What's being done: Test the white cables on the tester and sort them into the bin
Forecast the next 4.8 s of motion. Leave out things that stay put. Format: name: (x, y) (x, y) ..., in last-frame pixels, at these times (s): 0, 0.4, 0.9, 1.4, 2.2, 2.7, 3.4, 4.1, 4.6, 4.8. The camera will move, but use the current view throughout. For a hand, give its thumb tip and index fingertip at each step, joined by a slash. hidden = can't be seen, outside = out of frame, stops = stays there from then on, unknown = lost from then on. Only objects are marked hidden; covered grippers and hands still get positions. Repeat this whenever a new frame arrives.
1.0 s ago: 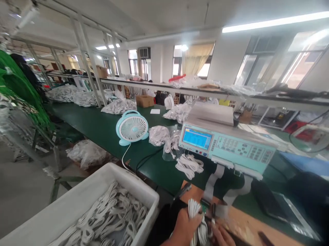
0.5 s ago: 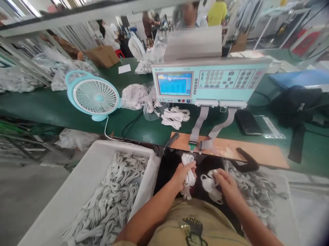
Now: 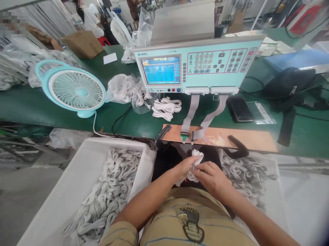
coiled white cable: (195, 165) (189, 178) (188, 175) (189, 180) (193, 181) (193, 161) (188, 157) stops
coiled white cable: (177, 176) (176, 184) (174, 185) (175, 185) (180, 183) (179, 170) (179, 163) (181, 164) (180, 162) (182, 164)
right hand: (200, 176)/(193, 173) (193, 180)/(192, 181) (193, 180)/(185, 173) (193, 185)/(190, 182) (196, 167)/(195, 171) (192, 148)/(192, 153) (190, 146)/(191, 152) (190, 146)/(189, 150) stops

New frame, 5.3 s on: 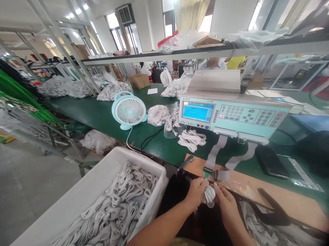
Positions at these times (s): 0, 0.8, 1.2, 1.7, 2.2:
coiled white cable: (210, 216) (222, 236) (227, 235) (219, 224) (218, 209)
left hand: (209, 182)/(205, 190) (219, 196)/(217, 206) (223, 200)/(225, 204) (218, 227)/(220, 230) (215, 199)/(212, 202)
right hand: (214, 187)/(211, 188) outside (228, 231)/(222, 240) (222, 218)/(219, 216) (222, 200)/(218, 208)

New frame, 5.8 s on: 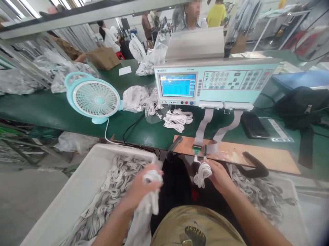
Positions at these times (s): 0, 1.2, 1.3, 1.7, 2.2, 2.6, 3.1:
coiled white cable: (154, 191) (207, 191) (208, 192) (209, 189) (205, 180) (205, 178) (207, 176)
coiled white cable: (148, 192) (202, 190) (203, 190) (184, 175) (195, 179) (191, 177) (187, 182)
left hand: (157, 182)/(157, 171) (211, 176)/(210, 174) (212, 177)/(210, 173) (196, 178)/(192, 170) (202, 178)/(209, 179) (198, 182)/(206, 179) (199, 162)/(200, 169)
right hand: (206, 160)/(203, 163) (225, 193)/(224, 191) (215, 187)/(215, 189) (215, 182)/(213, 186) (208, 167)/(205, 170) (206, 164)/(202, 164) (205, 161)/(203, 164)

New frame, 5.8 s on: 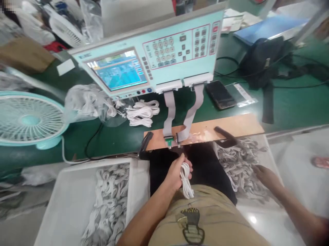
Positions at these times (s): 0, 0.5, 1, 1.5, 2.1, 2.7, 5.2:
coiled white cable: (186, 180) (186, 189) (182, 199) (180, 184) (181, 164) (180, 164) hidden
left hand: (185, 154)/(188, 164) (183, 160)/(188, 168) (188, 205)/(181, 192) (179, 186)/(181, 189) (176, 158)/(177, 157) (173, 156)/(174, 163) outside
right hand: (250, 162)/(252, 168) (189, 201)/(181, 197) (187, 198)/(184, 197) (184, 174)/(184, 177) (179, 153)/(180, 155) (177, 151)/(179, 153) unknown

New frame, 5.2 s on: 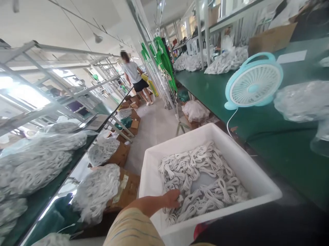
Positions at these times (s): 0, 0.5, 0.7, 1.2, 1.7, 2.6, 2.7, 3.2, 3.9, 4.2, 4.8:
coiled white cable: hidden (199, 179) outside outside hidden hidden hidden hidden hidden hidden hidden
coiled white cable: hidden (192, 179) outside outside outside outside outside outside outside outside outside
left hand: (180, 208)/(181, 199) (203, 167)/(201, 160) outside unknown

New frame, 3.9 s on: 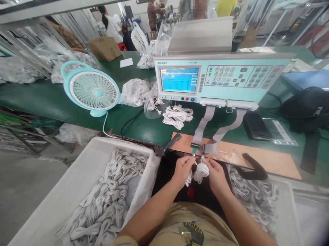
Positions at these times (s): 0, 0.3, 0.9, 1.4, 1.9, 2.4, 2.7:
coiled white cable: (202, 172) (202, 173) (201, 173) (201, 173) (243, 204) hidden hidden
coiled white cable: (189, 178) (191, 178) (190, 180) (190, 178) (205, 197) (207, 198) (210, 202)
left hand: (195, 158)/(195, 166) (196, 159)/(196, 166) (196, 157)/(196, 164) (196, 153)/(195, 162) (210, 174)/(210, 176) (206, 171)/(210, 176) (204, 196)/(207, 185)
right hand: (203, 159)/(200, 161) (203, 160)/(201, 163) (202, 160)/(199, 160) (203, 159)/(199, 160) (240, 189)/(240, 196) (210, 207)/(208, 194) (210, 195)/(204, 202)

